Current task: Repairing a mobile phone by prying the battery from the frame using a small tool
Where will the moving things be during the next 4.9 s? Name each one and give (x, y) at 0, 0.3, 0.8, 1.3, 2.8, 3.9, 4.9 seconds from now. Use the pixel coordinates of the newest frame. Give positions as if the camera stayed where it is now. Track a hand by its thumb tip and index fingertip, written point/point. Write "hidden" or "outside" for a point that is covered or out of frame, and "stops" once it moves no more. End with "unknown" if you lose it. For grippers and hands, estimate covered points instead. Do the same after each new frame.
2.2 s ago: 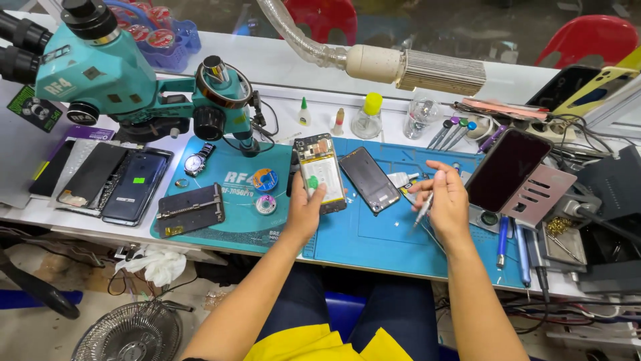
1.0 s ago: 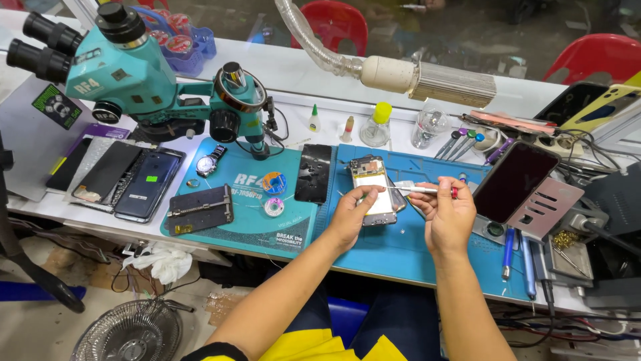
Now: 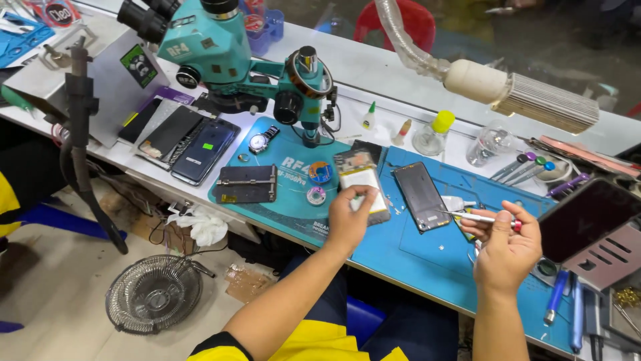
opened phone with exposed white battery: (362, 187) (360, 181) (412, 206) (416, 210) (421, 199) (422, 198) (412, 183)
small silver screwdriver with red cap: (483, 219) (482, 215) (451, 203) (487, 222) (477, 213) (477, 213) (475, 226)
left hand: (375, 191)/(373, 193) (374, 187)/(373, 187) (423, 214)/(422, 218) (427, 218)/(433, 225) (424, 201)/(432, 208) (424, 200)/(433, 208) (419, 195)/(426, 195)
right hand: (506, 212)/(506, 205) (501, 208)/(508, 201) (461, 202)/(474, 189) (502, 218)/(527, 205) (480, 210)/(519, 194) (476, 210)/(513, 195) (468, 223)/(501, 210)

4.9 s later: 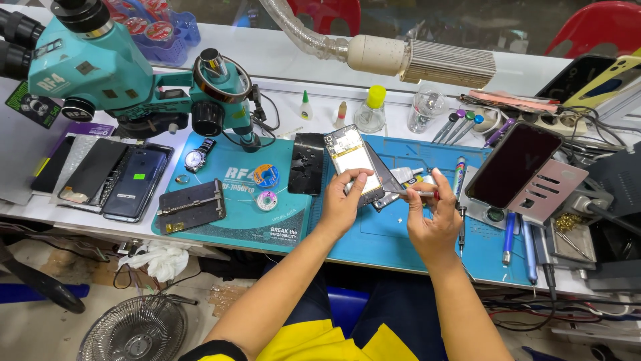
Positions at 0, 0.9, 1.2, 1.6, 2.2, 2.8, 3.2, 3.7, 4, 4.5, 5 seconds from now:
opened phone with exposed white battery: (354, 164) (339, 183) (341, 182) (343, 181) (363, 187) (373, 185) (372, 184) (372, 182) (371, 179) (373, 180) (361, 162)
small silver screwdriver with red cap: (418, 194) (397, 188) (401, 179) (404, 191) (423, 192) (419, 189) (418, 189) (419, 189) (420, 188) (422, 187) (406, 200)
left hand: (362, 175)/(370, 173) (351, 190)/(358, 186) (352, 189)/(359, 186) (357, 188)/(365, 186) (363, 193)/(376, 198) (366, 185)/(373, 197) (365, 182)/(374, 194) (369, 184)/(379, 191) (371, 184)/(382, 194) (382, 191)/(385, 197) (356, 165)/(374, 152)
right hand: (412, 192)/(437, 172) (391, 190)/(395, 166) (399, 187)/(403, 159) (397, 188)/(404, 173) (416, 190)/(448, 170) (414, 188)/(446, 169) (412, 187)/(444, 167) (411, 188)/(445, 169) (413, 187)/(447, 168) (409, 183)/(443, 161) (388, 201)/(418, 181)

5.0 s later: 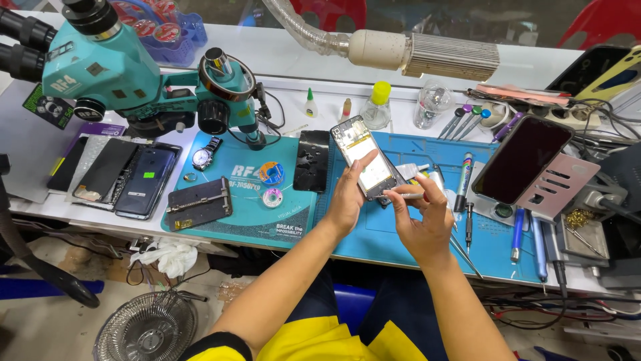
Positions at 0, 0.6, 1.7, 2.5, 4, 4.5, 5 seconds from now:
opened phone with exposed white battery: (364, 157) (364, 156) (344, 172) (340, 169) (327, 169) (325, 177) (353, 192)
small silver screwdriver with red cap: (409, 196) (406, 196) hidden hidden (365, 184) (398, 177) (400, 185)
left hand: (359, 161)/(377, 148) (358, 158)/(374, 144) (326, 180)/(348, 158) (325, 181)/(343, 158) (318, 164)/(300, 138) (334, 170)/(299, 140) (360, 180)/(362, 185)
right hand: (392, 197)/(421, 176) (390, 197)/(418, 177) (371, 195)/(370, 176) (367, 199)/(361, 183) (361, 198)/(360, 198) (379, 183)/(382, 187) (383, 193)/(386, 189)

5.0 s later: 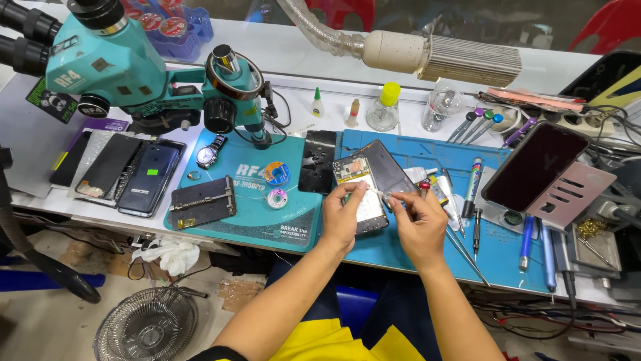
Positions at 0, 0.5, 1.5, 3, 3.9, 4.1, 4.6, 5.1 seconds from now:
opened phone with exposed white battery: (360, 196) (370, 197) (383, 202) (327, 183) (384, 197) (383, 198) stops
small silver screwdriver with red cap: (409, 191) (421, 186) (420, 188) (402, 184) (424, 193) (423, 193) stops
left hand: (368, 184)/(369, 189) (381, 192)/(382, 186) (371, 189)/(374, 175) (316, 166)/(298, 143) (375, 179)/(386, 184) (376, 179)/(386, 184) (378, 179)/(385, 179) (386, 183)/(388, 178)
right hand: (391, 198)/(393, 194) (408, 189)/(407, 187) (402, 186)/(402, 187) (401, 182)/(424, 158) (433, 193)/(465, 169) (430, 192)/(464, 167) (429, 192)/(461, 168) (429, 190)/(451, 173)

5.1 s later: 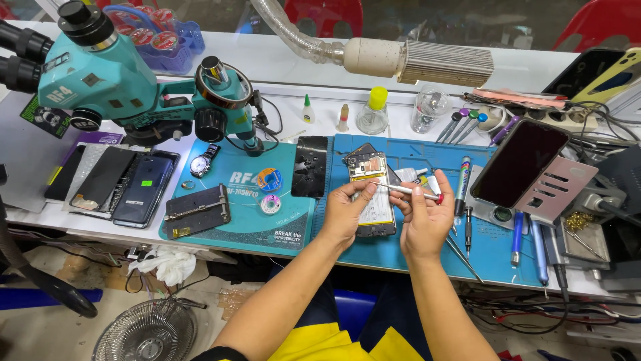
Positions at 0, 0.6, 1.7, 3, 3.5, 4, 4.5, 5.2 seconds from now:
opened phone with exposed white battery: (372, 196) (380, 202) (372, 214) (379, 212) (377, 209) stops
small silver screwdriver with red cap: (410, 192) (407, 195) hidden hidden (421, 189) (422, 193) (421, 192) (417, 190)
left hand: (377, 185)/(379, 180) (391, 202)/(390, 197) (381, 215)/(383, 213) (388, 211)/(389, 211) (373, 196)/(384, 201) (372, 185)/(378, 198) (375, 183)/(382, 197) (382, 195)/(384, 203)
right hand: (419, 190)/(440, 173) (400, 193)/(423, 176) (381, 193)/(391, 173) (384, 190)/(376, 173) (412, 189)/(443, 164) (415, 192)/(451, 168) (413, 191)/(449, 166) (412, 187)/(445, 159)

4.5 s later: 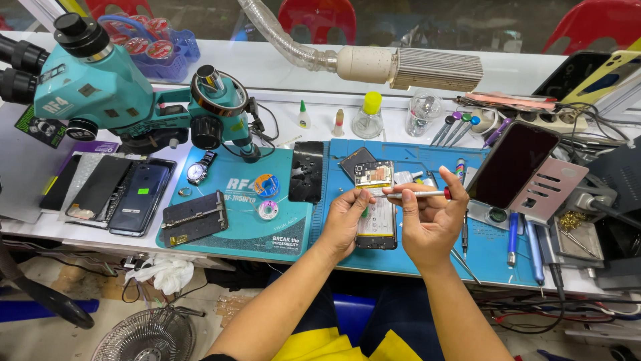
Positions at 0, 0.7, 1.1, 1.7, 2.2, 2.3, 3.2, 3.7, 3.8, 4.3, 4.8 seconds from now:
opened phone with exposed white battery: (376, 206) (373, 208) (370, 207) (373, 209) (366, 221) (365, 225) (360, 220) (360, 219) (360, 219) (352, 211) (288, 182)
small silver screwdriver with red cap: (416, 195) (412, 193) (429, 191) (424, 194) (410, 195) (409, 192) (391, 194) (391, 195) (394, 198) (404, 190) (369, 193)
left hand: (370, 186)/(378, 201) (378, 198)/(380, 206) (367, 198)/(363, 169) (367, 202)/(362, 170) (362, 208)/(362, 191) (365, 206)/(364, 196) (351, 199)/(353, 186) (350, 199)/(350, 185) (351, 200)/(351, 187) (344, 193)/(342, 181) (283, 166)/(268, 151)
right hand: (407, 194)/(442, 168) (407, 190)/(438, 162) (418, 188)/(453, 170) (412, 190)/(443, 175) (394, 193)/(408, 177) (405, 191)/(412, 162) (391, 196)/(392, 176) (387, 193)/(394, 179) (390, 193)/(392, 173) (394, 191)/(408, 176) (368, 191)/(375, 187)

